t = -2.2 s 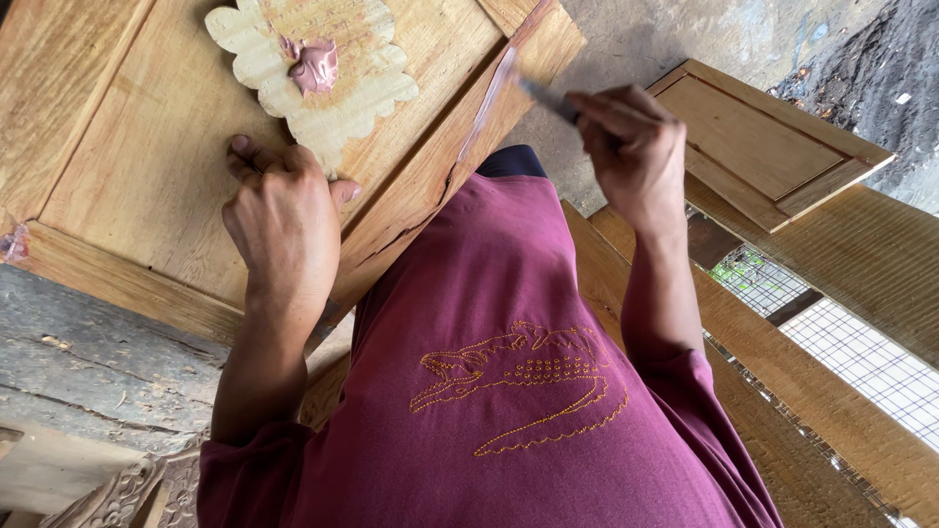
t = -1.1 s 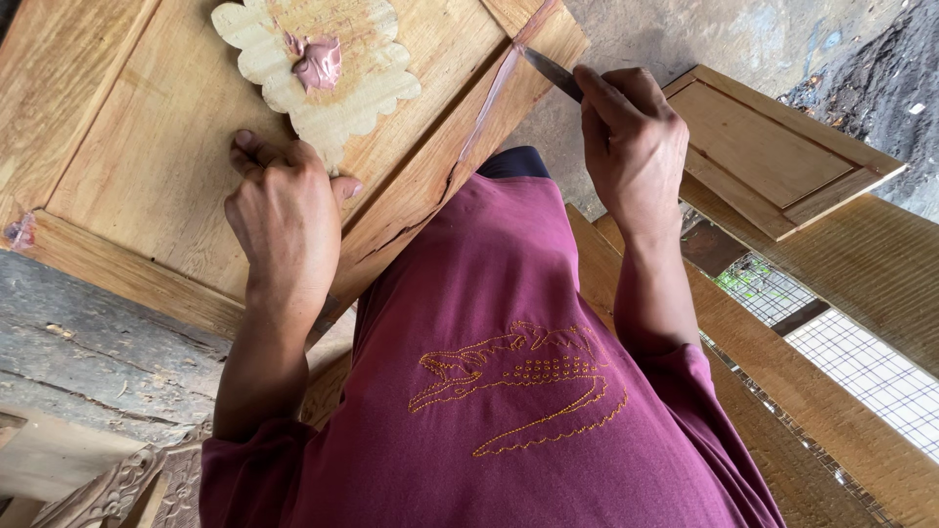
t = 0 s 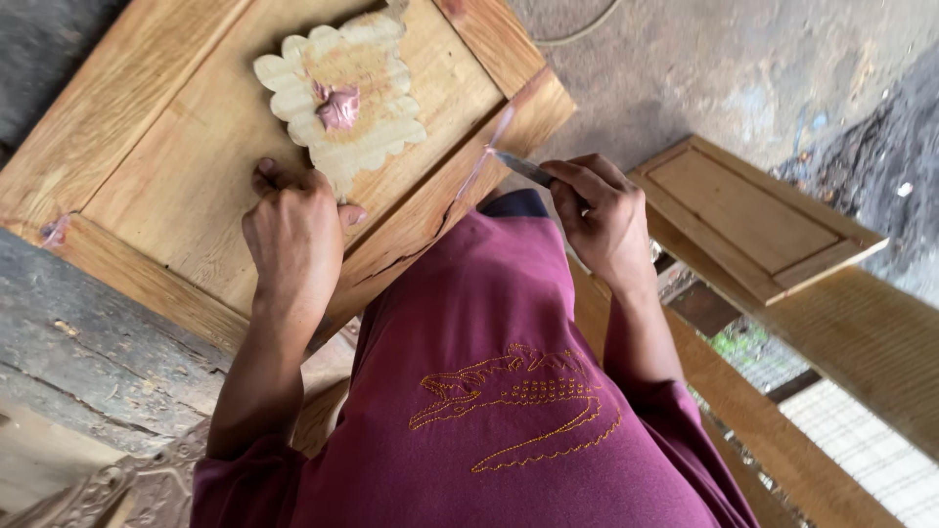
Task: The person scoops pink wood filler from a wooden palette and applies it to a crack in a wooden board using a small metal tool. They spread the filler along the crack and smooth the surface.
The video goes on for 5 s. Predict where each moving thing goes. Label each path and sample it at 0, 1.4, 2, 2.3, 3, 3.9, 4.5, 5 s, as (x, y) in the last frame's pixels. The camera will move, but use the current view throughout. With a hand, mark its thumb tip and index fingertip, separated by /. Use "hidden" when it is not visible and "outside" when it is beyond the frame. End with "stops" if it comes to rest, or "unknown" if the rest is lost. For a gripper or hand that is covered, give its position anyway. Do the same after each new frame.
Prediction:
scalloped wooden palette with pink filler: (342, 100) (342, 100) (342, 100) (342, 100) (348, 112) (352, 427) (326, 414) (336, 294)
small metal knife with dark handle: (543, 177) (548, 326) (592, 276) (610, 190) outside outside (555, 25) (459, 213)
left hand: (361, 208)/(318, 199) outside outside (425, 360)/(390, 345) (357, 222)/(322, 211) (437, 380)/(421, 381) (416, 393)/(392, 370) (407, 338)/(417, 317)
right hand: (556, 186)/(546, 167) (544, 341)/(523, 317) (589, 293)/(568, 267) (618, 207)/(579, 180) outside (492, 13)/(458, 7) (547, 40)/(516, 27) (475, 221)/(437, 209)

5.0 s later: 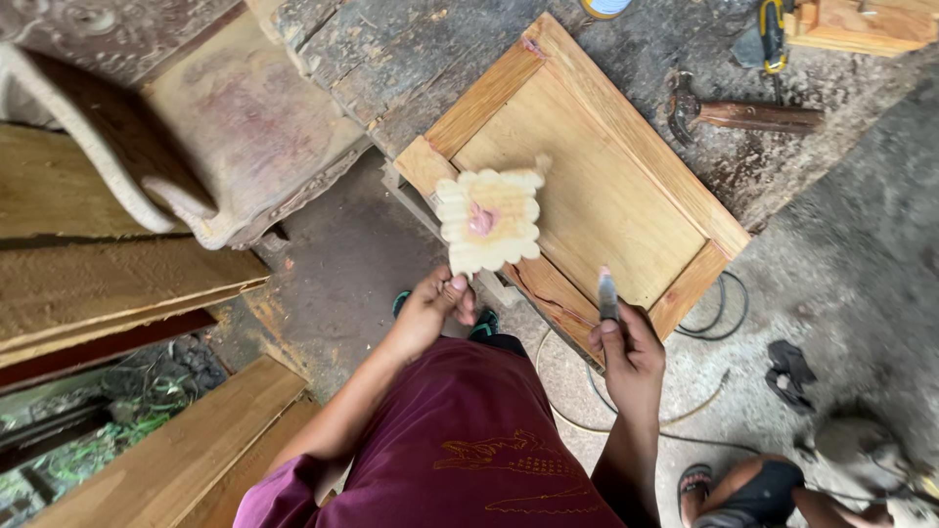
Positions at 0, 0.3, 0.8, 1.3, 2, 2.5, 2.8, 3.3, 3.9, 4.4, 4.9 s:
scalloped wooden palette with pink filler: (489, 219) (504, 236) (497, 234) (494, 236) (494, 234) (433, 250) (331, 249) (367, 243) (366, 226) stops
small metal knife with dark handle: (609, 308) (554, 299) (551, 258) (536, 256) (525, 265) (571, 238) (532, 239) (526, 237) (529, 245) stops
left hand: (460, 276)/(470, 284) (472, 286)/(475, 298) (472, 275)/(473, 293) (472, 275)/(480, 289) (469, 277)/(475, 283) (413, 306)/(429, 313) (370, 306)/(381, 305) (395, 302)/(404, 301) (396, 286)/(405, 285) (397, 278)/(406, 277) (394, 276)/(405, 276)
right hand: (604, 319)/(608, 293) (555, 305)/(557, 288) (562, 273)/(554, 254) (549, 265)/(536, 250) (532, 273)/(519, 257) (578, 246)/(575, 227) (544, 250)/(532, 234) (535, 246)/(522, 231) (539, 261)/(525, 245) stops

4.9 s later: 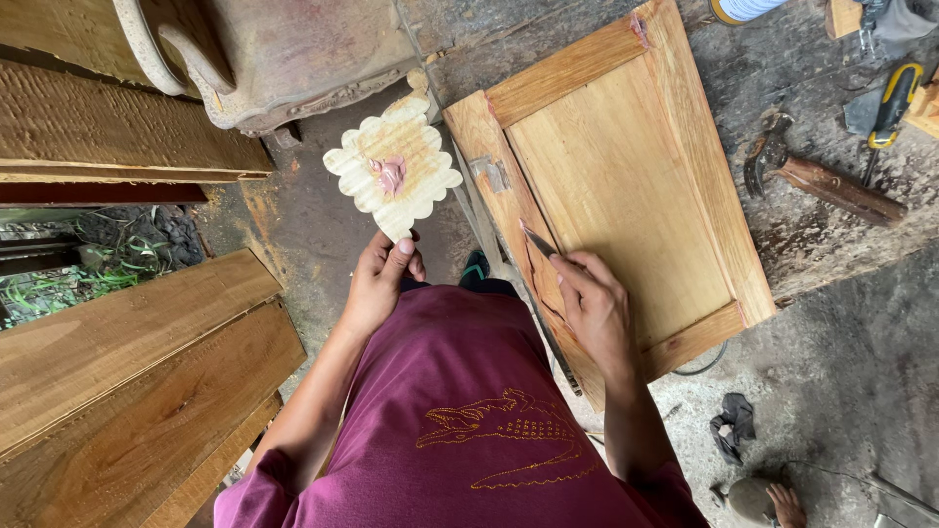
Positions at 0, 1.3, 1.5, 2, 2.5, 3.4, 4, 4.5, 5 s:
scalloped wooden palette with pink filler: (392, 167) (382, 173) (383, 172) (384, 163) (379, 168) (382, 175) (387, 176) (382, 181) (383, 185)
small metal knife with dark handle: (556, 257) (564, 253) (573, 251) (570, 256) (591, 255) (573, 233) (581, 252) (581, 237) (590, 246)
right hand: (567, 274)/(560, 254) (572, 266)/(561, 245) (579, 268)/(566, 246) (576, 269)/(565, 248) (589, 266)/(575, 246) (575, 247)/(556, 224) (588, 258)/(568, 242) (587, 239)/(565, 222) (593, 246)/(571, 228)

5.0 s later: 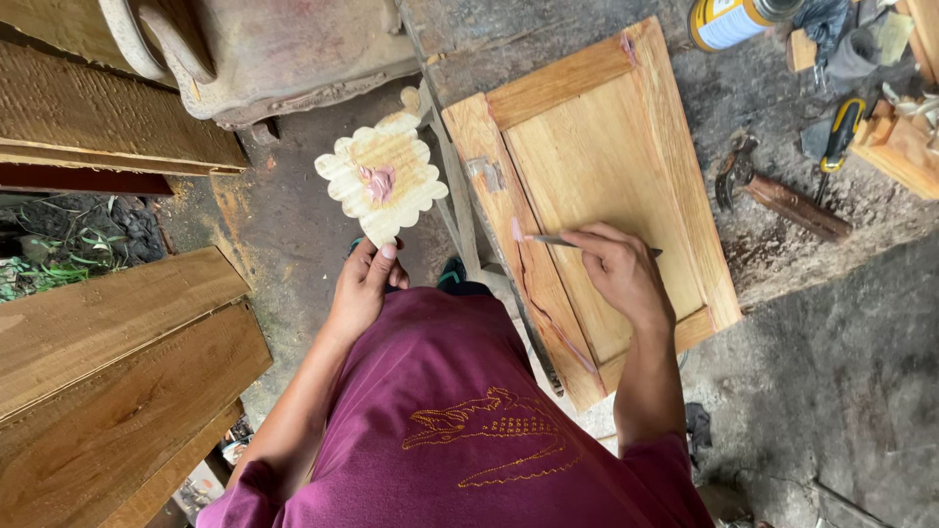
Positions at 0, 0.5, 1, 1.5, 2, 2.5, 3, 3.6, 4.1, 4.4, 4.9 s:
scalloped wooden palette with pink filler: (381, 176) (387, 173) (384, 170) (459, 189) (565, 225) (554, 224) (501, 174) (427, 129) stops
small metal knife with dark handle: (582, 243) (571, 228) (577, 240) (619, 265) (590, 286) (575, 278) (576, 283) (566, 273) (547, 270) (555, 269) (555, 271)
left hand: (390, 243)/(402, 247) (392, 240)/(405, 245) (388, 239)/(401, 244) (437, 256)/(446, 259) (528, 270)/(513, 271) (520, 272)/(507, 271) (469, 237)/(469, 238) (415, 191)/(420, 207) stops
right hand: (585, 244)/(564, 226) (572, 233)/(551, 215) (575, 241)/(554, 228) (616, 267)/(625, 250) (591, 308)/(597, 282) (580, 297)/(583, 271) (581, 287)/(579, 268) (571, 284)/(567, 264) (550, 287)/(546, 268) (558, 289)/(552, 265) (559, 286)/(553, 263)

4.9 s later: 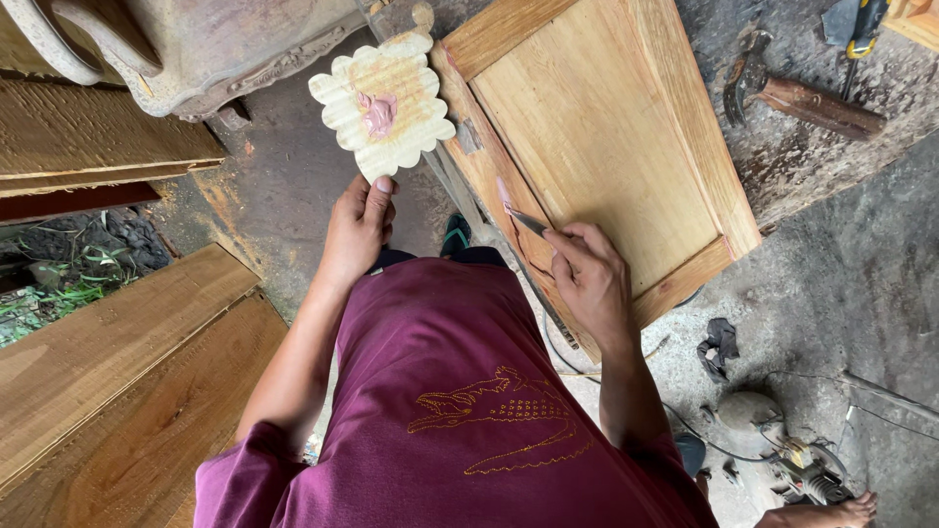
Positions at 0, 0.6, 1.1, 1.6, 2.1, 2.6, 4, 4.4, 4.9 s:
scalloped wooden palette with pink filler: (381, 106) (381, 107) (382, 106) (381, 105) (380, 107) (380, 106) (483, 149) (481, 157) (460, 157)
small metal knife with dark handle: (552, 235) (547, 230) (555, 231) (564, 233) (558, 239) (562, 230) (558, 234) (526, 217) (480, 222)
left hand: (386, 177)/(395, 193) (385, 177)/(393, 194) (386, 176)/(394, 193) (385, 178)/(393, 194) (384, 177)/(394, 195) (384, 178)/(393, 196) (465, 221)/(455, 223) (459, 232)/(447, 235) (430, 233)/(414, 244)
right hand: (558, 251)/(548, 227) (557, 249)/(547, 226) (558, 245)/(547, 224) (570, 250)/(557, 228) (567, 256)/(555, 235) (563, 244)/(548, 220) (564, 244)/(559, 221) (536, 235)/(526, 209) (498, 241)/(486, 217)

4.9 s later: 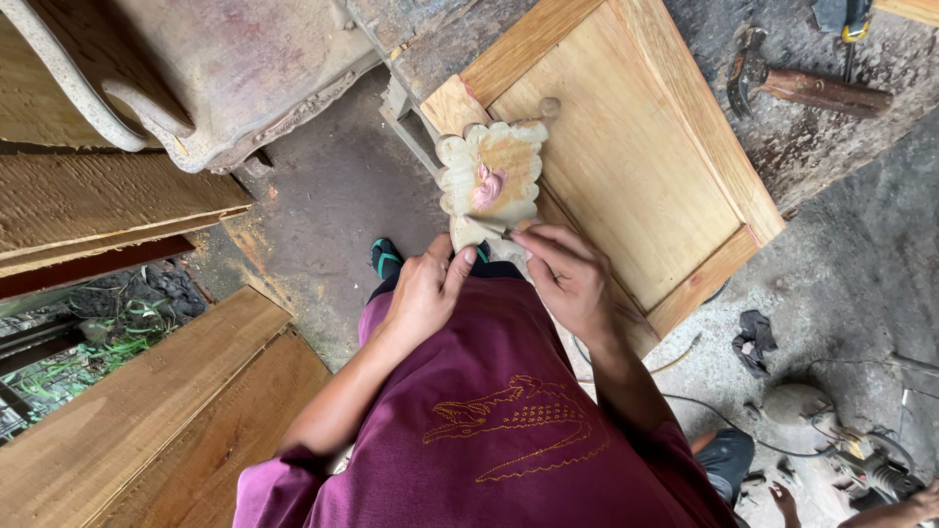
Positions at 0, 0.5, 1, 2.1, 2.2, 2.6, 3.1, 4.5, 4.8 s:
scalloped wooden palette with pink filler: (491, 177) (383, 173) (353, 192) (365, 269) (372, 264) (378, 269) (410, 270) (415, 274) (416, 275)
small metal knife with dark handle: (518, 235) (591, 261) (606, 252) (612, 275) (613, 274) (584, 264) (598, 248) stops
left hand: (471, 250)/(455, 261) (375, 245)/(389, 249) (375, 264)/(393, 264) (381, 327)/(395, 333) (384, 328)/(397, 332) (404, 328)/(419, 329) (435, 328)/(446, 328) stops
right hand: (536, 250)/(524, 229) (593, 269)/(598, 253) (618, 264)/(606, 245) (617, 288)/(610, 267) (615, 287)/(607, 265) (601, 284)/(586, 261) (612, 265)/(595, 244) (615, 272)/(591, 256) (618, 270)/(594, 253)

